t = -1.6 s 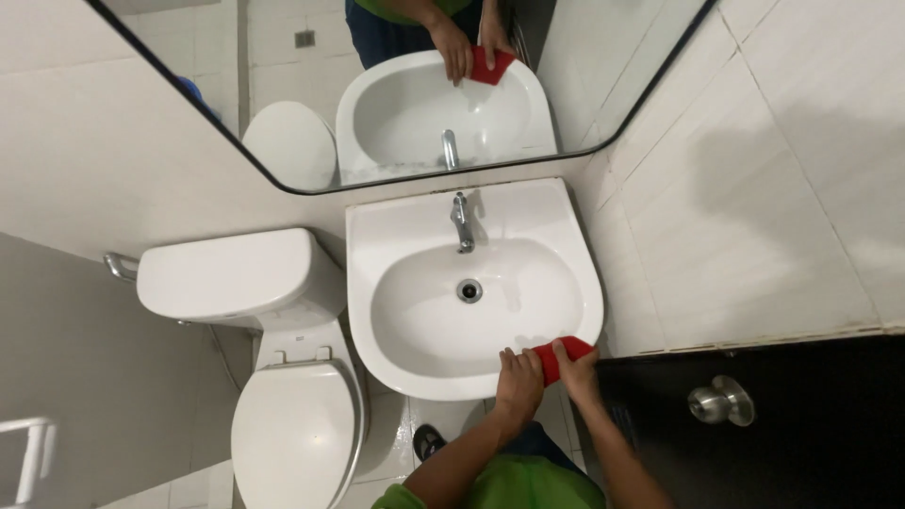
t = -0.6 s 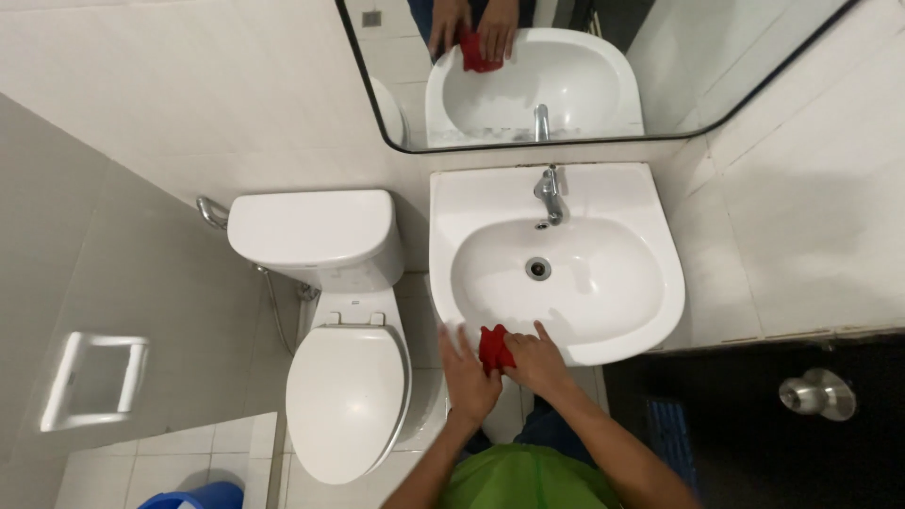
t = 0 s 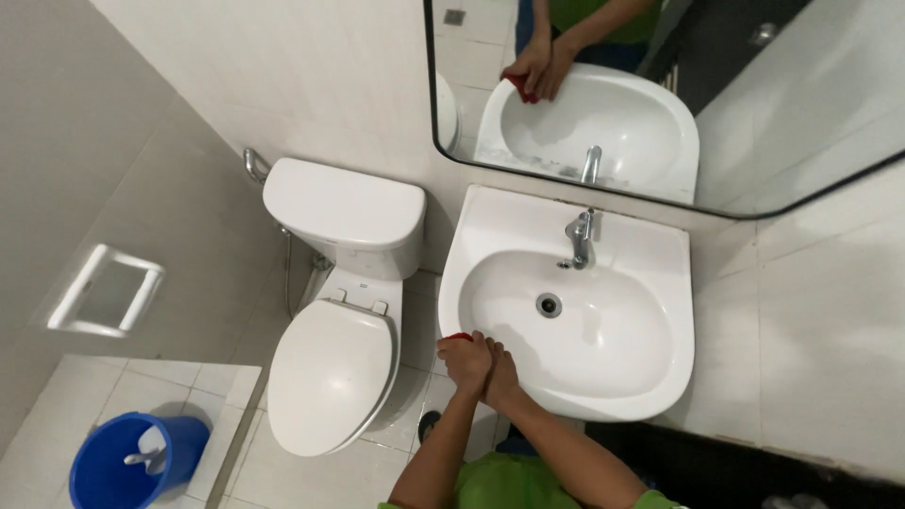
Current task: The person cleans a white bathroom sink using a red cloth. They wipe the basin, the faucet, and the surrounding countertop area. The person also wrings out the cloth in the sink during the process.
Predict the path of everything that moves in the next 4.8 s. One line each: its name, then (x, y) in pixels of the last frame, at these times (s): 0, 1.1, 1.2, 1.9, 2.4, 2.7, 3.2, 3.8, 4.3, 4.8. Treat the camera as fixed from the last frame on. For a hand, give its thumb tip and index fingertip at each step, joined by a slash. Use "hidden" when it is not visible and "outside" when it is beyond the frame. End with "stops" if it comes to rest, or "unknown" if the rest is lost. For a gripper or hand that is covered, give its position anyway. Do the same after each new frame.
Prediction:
red cloth: (460, 341) (462, 352) (458, 341) (463, 283) (459, 294) (454, 322) (485, 371) (466, 350) (458, 291) (470, 269)
left hand: (484, 329)/(446, 333) (483, 346)/(460, 351) (477, 342)/(450, 346) (473, 286)/(445, 277) (468, 301)/(440, 299) (468, 325)/(445, 328) (510, 364)/(487, 368) (482, 345)/(454, 347) (472, 295)/(448, 291) (483, 272)/(449, 254)
right hand: (471, 386)/(479, 353) (487, 399)/(487, 362) (477, 391)/(479, 355) (438, 349)/(468, 312) (448, 357)/(463, 319) (466, 382)/(470, 340) (533, 401)/(519, 370) (502, 399)/(495, 358) (450, 351)/(466, 314) (448, 338)/(471, 298)

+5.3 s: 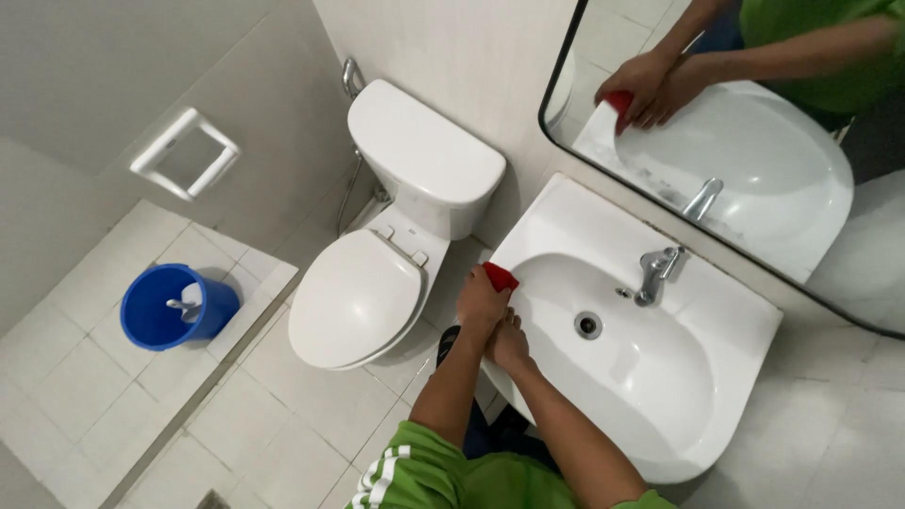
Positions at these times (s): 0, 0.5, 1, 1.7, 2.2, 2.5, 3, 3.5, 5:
red cloth: (498, 279) (497, 362) (519, 389) (486, 302) (532, 237) (552, 216) (520, 241) (478, 310) (598, 454)
left hand: (510, 289)/(477, 271) (513, 365)/(506, 364) (545, 389)/(500, 379) (500, 309)/(475, 294) (541, 233)/(514, 227) (557, 219)/(527, 211) (531, 239)/(510, 246) (493, 311)/(475, 310) (601, 468)/(600, 465)
right hand: (475, 340)/(502, 306) (532, 417)/(529, 378) (551, 424)/(552, 386) (465, 349)/(490, 324) (511, 266)/(540, 238) (522, 245)/(560, 216) (483, 284)/(522, 248) (464, 355)/(489, 323) (619, 462)/(610, 419)

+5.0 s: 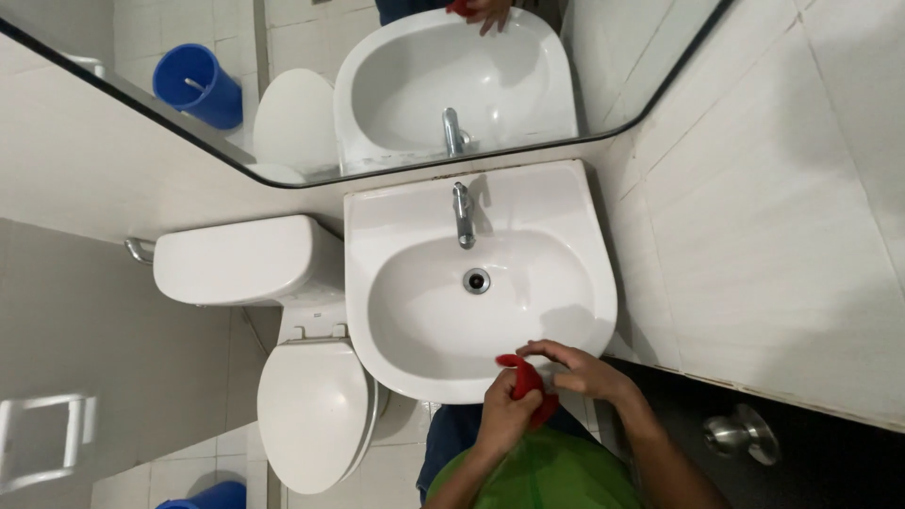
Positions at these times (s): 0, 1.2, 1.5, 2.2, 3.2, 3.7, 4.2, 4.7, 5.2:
red cloth: (527, 386) (454, 225) (464, 218) (467, 217) (460, 229) (464, 243) (463, 232) (458, 237) (467, 231)
left hand: (535, 396)/(532, 395) (466, 238)/(465, 227) (461, 218)/(465, 211) (463, 221)/(468, 218) (467, 248)/(467, 231) (467, 250)/(458, 240) (470, 221)/(457, 226) (456, 228)/(453, 235) (466, 219)/(463, 223)
right hand: (545, 378)/(522, 349) (468, 268)/(464, 229) (455, 248)/(458, 213) (457, 246)/(459, 219) (471, 253)/(466, 235) (478, 261)/(486, 235) (469, 243)/(476, 227) (456, 234)/(474, 214) (468, 223)/(483, 218)

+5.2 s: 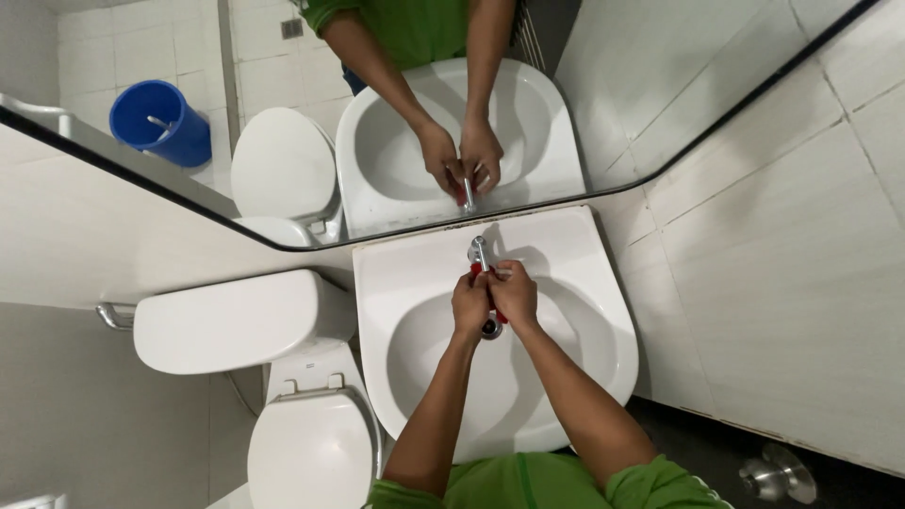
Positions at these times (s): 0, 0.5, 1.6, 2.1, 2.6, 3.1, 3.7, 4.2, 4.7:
red cloth: (482, 280) (482, 265) (481, 256) (473, 255) (489, 287) (478, 244) (476, 247) (478, 281) (482, 297)
left hand: (483, 270)/(476, 271) (478, 265)/(472, 257) (478, 268)/(466, 224) (483, 279)/(468, 244) (485, 294)/(476, 278) (479, 254)/(479, 254) (474, 259)/(478, 262) (483, 304)/(477, 292) (491, 306)/(488, 298)
right hand: (485, 273)/(497, 266) (484, 261)/(493, 253) (486, 250)/(478, 236) (489, 268)/(482, 251) (501, 285)/(499, 273) (477, 247)/(478, 253) (473, 257)/(487, 259) (484, 301)/(485, 289) (499, 299)/(500, 296)

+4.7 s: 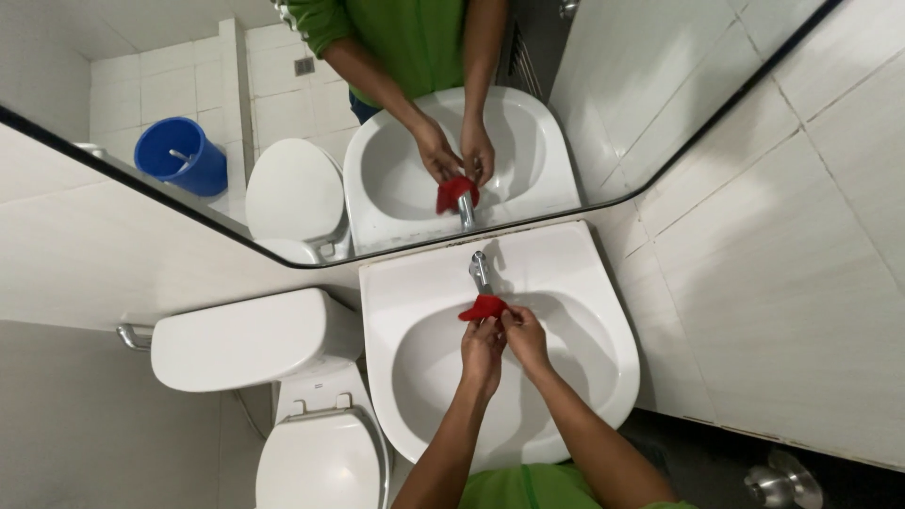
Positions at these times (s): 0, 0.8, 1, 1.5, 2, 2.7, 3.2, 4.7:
red cloth: (485, 308) (481, 297) (479, 294) (482, 293) (482, 287) (491, 295) (489, 324) (489, 303)
left hand: (493, 317)/(490, 309) (493, 311)/(479, 298) (498, 298)/(482, 287) (497, 300)/(485, 285) (506, 292)/(492, 282) (497, 292)/(476, 280) (493, 325)/(485, 314) (496, 316)/(483, 295)
right hand: (502, 310)/(503, 308) (496, 311)/(497, 289) (489, 302)/(484, 286) (492, 311)/(486, 286) (490, 303)/(490, 284) (494, 295)/(488, 305) (489, 330)/(491, 338) (490, 316)/(490, 292)

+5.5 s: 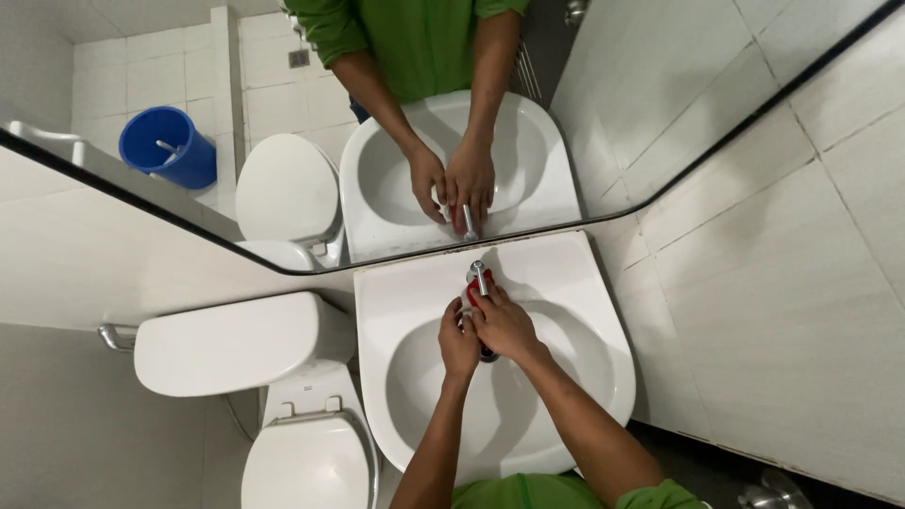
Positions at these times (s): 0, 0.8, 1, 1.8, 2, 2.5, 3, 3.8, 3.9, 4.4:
red cloth: (479, 290) (480, 299) (478, 296) (482, 304) (481, 305) (481, 304) (486, 305) (497, 397) stops
left hand: (465, 316)/(457, 298) (487, 311)/(484, 296) (487, 295)/(483, 286) (490, 314)/(481, 294) (493, 324)/(484, 301) (494, 330)/(498, 308) (496, 325)/(502, 312) (489, 392)/(478, 363) (494, 396)/(488, 384) (487, 396)/(474, 395)
right hand: (472, 309)/(469, 292) (488, 320)/(482, 302) (481, 306)/(478, 294) (490, 315)/(484, 293) (492, 322)/(487, 302) (500, 323)/(496, 312) (502, 326)/(500, 319) (494, 385)/(490, 367) (494, 387)/(492, 364) (500, 403)/(492, 380)

